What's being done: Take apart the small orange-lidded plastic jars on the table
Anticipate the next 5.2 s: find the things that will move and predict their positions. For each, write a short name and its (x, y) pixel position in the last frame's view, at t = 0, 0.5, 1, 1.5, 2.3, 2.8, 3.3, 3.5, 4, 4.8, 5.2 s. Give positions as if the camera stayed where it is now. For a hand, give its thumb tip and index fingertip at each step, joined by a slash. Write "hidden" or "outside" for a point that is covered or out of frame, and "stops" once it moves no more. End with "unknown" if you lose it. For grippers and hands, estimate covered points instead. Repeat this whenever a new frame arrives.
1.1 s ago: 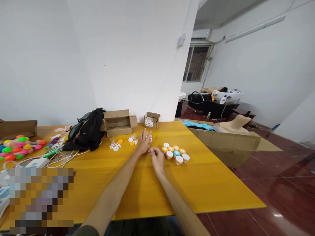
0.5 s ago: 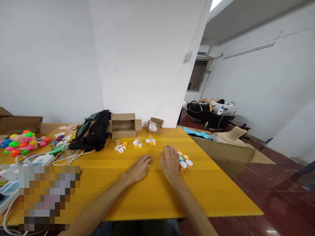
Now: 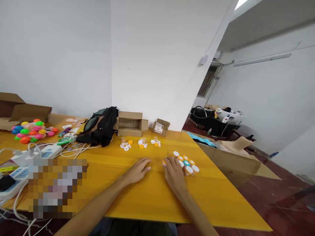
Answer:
clear plastic jar body: (165, 164) (149, 164) (146, 164) (137, 154) (142, 158) (146, 163) (148, 161) (148, 162) stops
orange and white jar lid: (164, 161) (149, 161) (146, 160) (137, 151) (142, 155) (144, 160) (144, 161) stops
left hand: (150, 168)/(153, 162) (150, 165)/(151, 162) (149, 164)/(147, 161) (139, 152)/(136, 151) (145, 158)/(143, 154) (149, 164)/(146, 160) (148, 165)/(146, 160) (148, 168)/(146, 163) (148, 167)/(145, 161) stops
right hand: (166, 164)/(162, 161) (149, 170)/(150, 158) (146, 166)/(142, 161) (139, 157)/(143, 150) (140, 165)/(139, 156) (145, 165)/(143, 162) (146, 163)/(146, 160) (145, 162)/(145, 161) (145, 165)/(144, 158) stops

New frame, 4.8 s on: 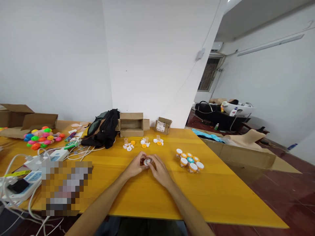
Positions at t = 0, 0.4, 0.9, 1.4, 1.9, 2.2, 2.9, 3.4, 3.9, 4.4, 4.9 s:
clear plastic jar body: (148, 162) (148, 162) (147, 161) (148, 160) (148, 160) (148, 160) (148, 161) (148, 161) (147, 161) (156, 156) (157, 156)
right hand: (148, 163)/(145, 159) (148, 163)/(144, 158) (147, 163)/(142, 158) (146, 163)/(144, 157) (147, 164)/(143, 158) (146, 164)/(144, 157) (147, 164)/(144, 157) (147, 163)/(144, 158) (148, 163)/(142, 158) (155, 156)/(153, 151) (156, 158)/(155, 152)

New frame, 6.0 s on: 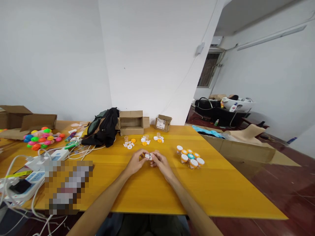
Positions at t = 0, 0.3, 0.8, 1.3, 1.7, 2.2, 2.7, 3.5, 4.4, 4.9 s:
orange and white jar lid: (147, 156) (147, 157) (150, 157) (150, 157) (151, 157) (146, 163) (147, 163) (147, 163) (146, 164) (143, 166)
white plastic insert: hidden hidden hidden hidden (146, 156) (142, 151) (143, 152) (144, 152) stops
left hand: (149, 158)/(149, 157) (148, 158)/(149, 158) (149, 155)/(147, 162) (149, 158)/(148, 162) (147, 155)/(149, 158) (145, 150)/(145, 152) (145, 153)/(143, 151) (145, 154)/(146, 152) (146, 154)/(144, 152) (148, 156)/(147, 153)
right hand: (151, 155)/(148, 156) (150, 157)/(149, 155) (149, 158)/(148, 156) (147, 160)/(147, 157) (148, 159)/(148, 156) (145, 166)/(144, 164) (156, 155)/(154, 149) (151, 157)/(151, 147) (149, 161)/(148, 165) (150, 156)/(149, 155)

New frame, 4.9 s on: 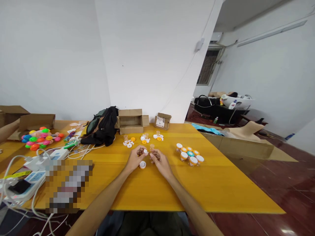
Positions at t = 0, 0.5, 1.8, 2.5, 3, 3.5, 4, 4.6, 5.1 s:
small white plastic ring: hidden hidden hidden (155, 149) (153, 151) (153, 151) (153, 156) stops
right hand: (149, 154)/(149, 153) (150, 154)/(149, 156) (151, 152)/(151, 161) (156, 148)/(155, 156) (154, 151)/(154, 155) (154, 150)/(153, 154) (157, 149)/(155, 154) (153, 150)/(151, 153) (151, 152)/(150, 159)

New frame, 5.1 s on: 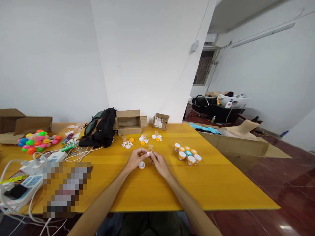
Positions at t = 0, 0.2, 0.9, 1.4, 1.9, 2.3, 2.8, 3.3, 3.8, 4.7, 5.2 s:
right hand: (149, 152)/(149, 160) (151, 152)/(151, 161) (150, 153)/(149, 161) (149, 155)/(150, 163) (149, 155)/(150, 163) (149, 155)/(149, 163) (149, 154)/(149, 162) (156, 156)/(154, 157) (153, 156)/(153, 157) (158, 156)/(151, 155) (154, 157)/(150, 156)

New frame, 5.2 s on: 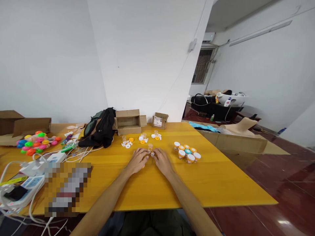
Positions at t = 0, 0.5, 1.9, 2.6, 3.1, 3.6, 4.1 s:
orange and white jar lid: (142, 165) (142, 165) (142, 165) (142, 165) (143, 161) (144, 156) (145, 155)
left hand: (147, 157)/(151, 156) (146, 161)/(148, 157) (147, 157)/(149, 157) (144, 154)/(144, 158) (147, 168)/(145, 164) (149, 160)/(149, 155) (149, 159)/(150, 153)
right hand: (153, 156)/(150, 155) (153, 154)/(150, 153) (154, 152)/(149, 148) (152, 152)/(150, 147) (150, 153)/(149, 155) (147, 156)/(146, 156) (148, 157)/(147, 154)

